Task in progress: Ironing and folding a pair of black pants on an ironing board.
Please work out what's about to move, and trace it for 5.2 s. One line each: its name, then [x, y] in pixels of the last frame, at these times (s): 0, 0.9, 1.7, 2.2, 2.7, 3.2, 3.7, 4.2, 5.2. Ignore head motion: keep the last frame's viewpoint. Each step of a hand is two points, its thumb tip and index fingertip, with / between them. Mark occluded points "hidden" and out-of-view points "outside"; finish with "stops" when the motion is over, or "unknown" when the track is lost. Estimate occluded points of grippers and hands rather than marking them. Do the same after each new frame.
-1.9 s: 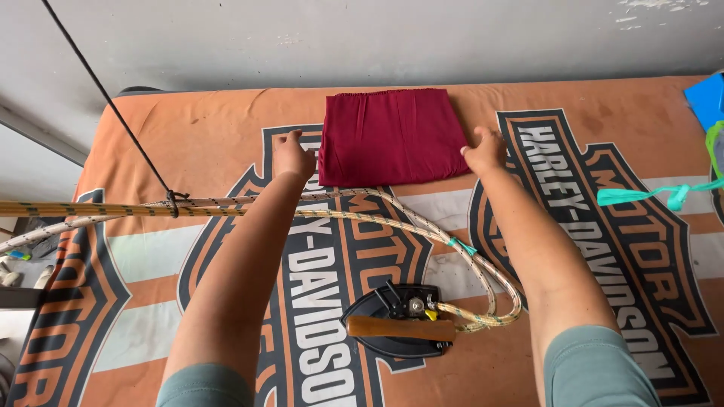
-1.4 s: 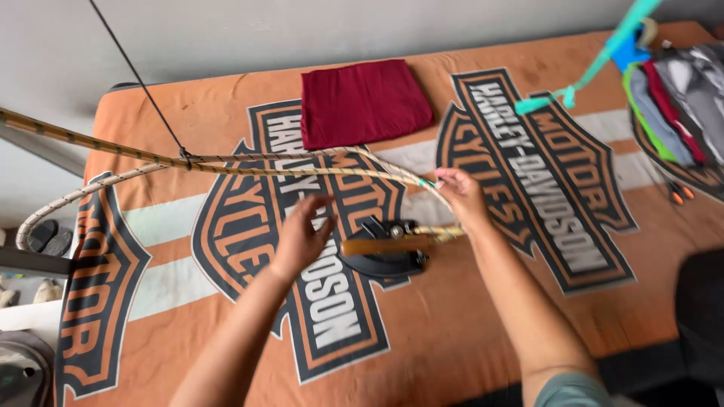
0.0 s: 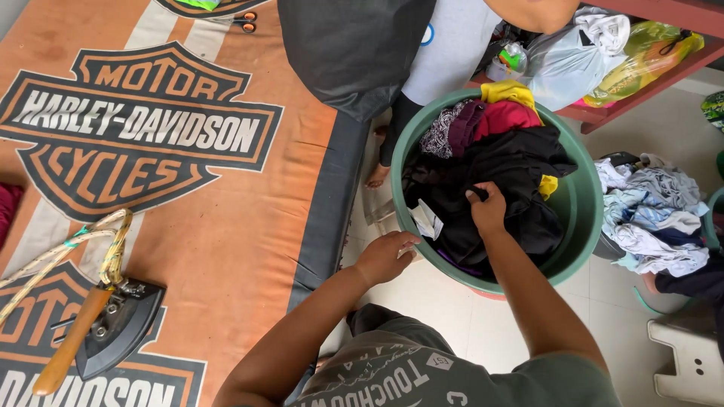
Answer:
iron with wooden handle: [107, 328] [107, 328] [107, 328] [107, 328] [107, 328] [107, 328] [104, 327] [35, 350] [67, 347]
black pants: [486, 192] [379, 221] [263, 186] [152, 336] outside outside outside outside outside
left hand: [412, 252]/[416, 242] [334, 221]/[354, 202] [200, 236]/[216, 227] outside outside outside outside outside outside
right hand: [468, 192]/[473, 188] [456, 213]/[450, 199] [392, 216]/[404, 169] [287, 234]/[268, 218] outside [96, 375]/[68, 380] [76, 338]/[63, 333] [60, 380]/[21, 388] outside

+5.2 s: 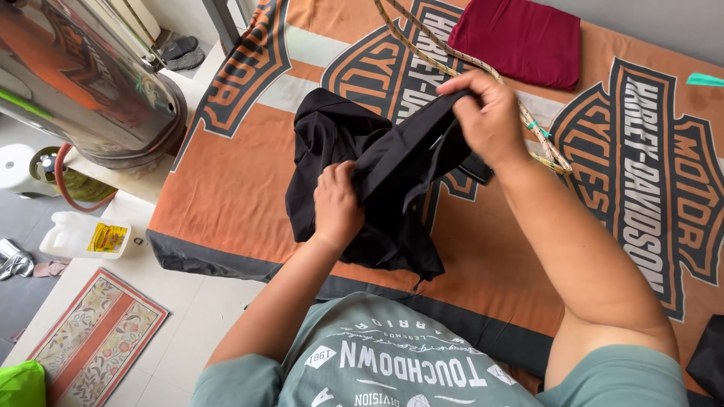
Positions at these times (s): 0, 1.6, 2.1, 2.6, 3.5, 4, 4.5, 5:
black pants: [368, 187] [441, 111] [457, 156] [481, 222] [402, 234] [405, 230] [405, 227] [400, 223]
left hand: [354, 200]/[353, 166] [276, 54]/[293, 42] unknown
right hand: [462, 98]/[443, 88] [658, 40]/[650, 30] unknown

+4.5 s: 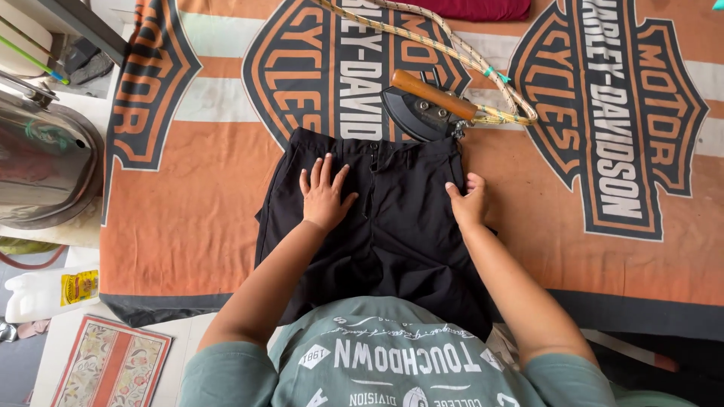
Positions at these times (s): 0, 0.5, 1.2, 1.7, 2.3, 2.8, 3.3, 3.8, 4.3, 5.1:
iron with wooden handle: [424, 109] [424, 109] [424, 109] [424, 109] [429, 99] [437, 205] [416, 185] [419, 201] [327, 202] [303, 234]
black pants: [376, 226] [370, 223] [370, 223] [370, 223] [370, 223] [370, 223] [366, 238] [364, 239] [362, 237] [362, 243]
left hand: [355, 192]/[347, 166] [411, 234]/[412, 196] [439, 248]/[450, 213] [439, 246]/[435, 202] [299, 221]/[288, 199] [288, 235]/[272, 215] [284, 255]/[261, 238] [273, 275]/[257, 278] [261, 285]/[256, 292] [259, 319]/[245, 308]
right hand: [448, 185]/[466, 175] [474, 199]/[481, 199] [477, 255]/[484, 245] [455, 133]/[463, 112] [436, 92]/[443, 73] [447, 199]/[442, 176] [418, 185]/[425, 163] [423, 204]/[425, 180] [328, 206]/[324, 178] [303, 243]/[290, 221]

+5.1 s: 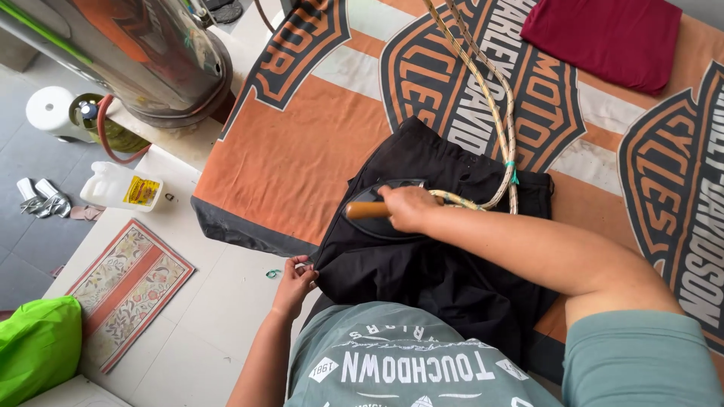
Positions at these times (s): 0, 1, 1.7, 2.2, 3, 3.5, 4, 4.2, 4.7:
iron with wooden handle: [385, 213] [461, 221] [510, 233] [577, 215] [551, 119] [551, 125] stops
black pants: [430, 243] [428, 247] [439, 233] [439, 233] [446, 225] [441, 227] [438, 232] [437, 236] [463, 239]
left hand: [316, 272]/[304, 259] [315, 276]/[304, 264] [297, 216]/[293, 208] [361, 175]/[361, 166] [427, 139]/[408, 123] [414, 128]/[406, 122] [453, 153]/[450, 140] [456, 147]/[449, 143] [512, 163]/[512, 154]
right hand: [392, 218]/[386, 195] [472, 214]/[470, 200] [524, 229]/[528, 213] [599, 211]/[598, 202] [562, 115]/[573, 93] [544, 200]/[568, 194] [501, 180]/[505, 160] [503, 181]/[508, 174] [546, 167]/[551, 166]

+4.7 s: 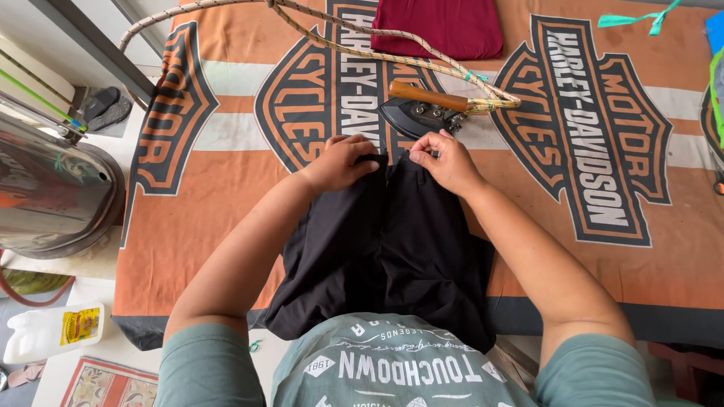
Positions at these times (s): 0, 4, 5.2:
black pants: [382, 243] [367, 90] [393, 221]
left hand: [378, 165]/[377, 156] [151, 58]/[120, 67] [264, 171]/[261, 163]
right hand: [409, 157]/[414, 154] [630, 201]/[633, 176] [552, 228]/[591, 218]

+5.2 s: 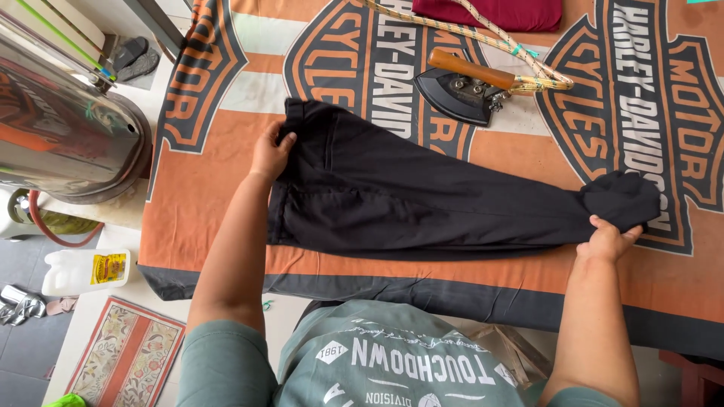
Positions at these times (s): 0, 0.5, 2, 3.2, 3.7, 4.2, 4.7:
black pants: [419, 198] [410, 179] [357, 156] [366, 165] [363, 170] [355, 172] [382, 180]
left hand: [294, 133]/[291, 124] [284, 194]/[259, 198] [233, 216]/[231, 219] [313, 209]/[301, 211] [322, 221]/[307, 222] [374, 210]/[368, 205] [396, 134]/[396, 120]
right hand: [590, 221]/[636, 215] [597, 212]/[607, 219] [282, 104]/[294, 68] [604, 192]/[615, 190] [592, 221]/[603, 206] [596, 190]/[603, 194] [586, 188]/[596, 190]

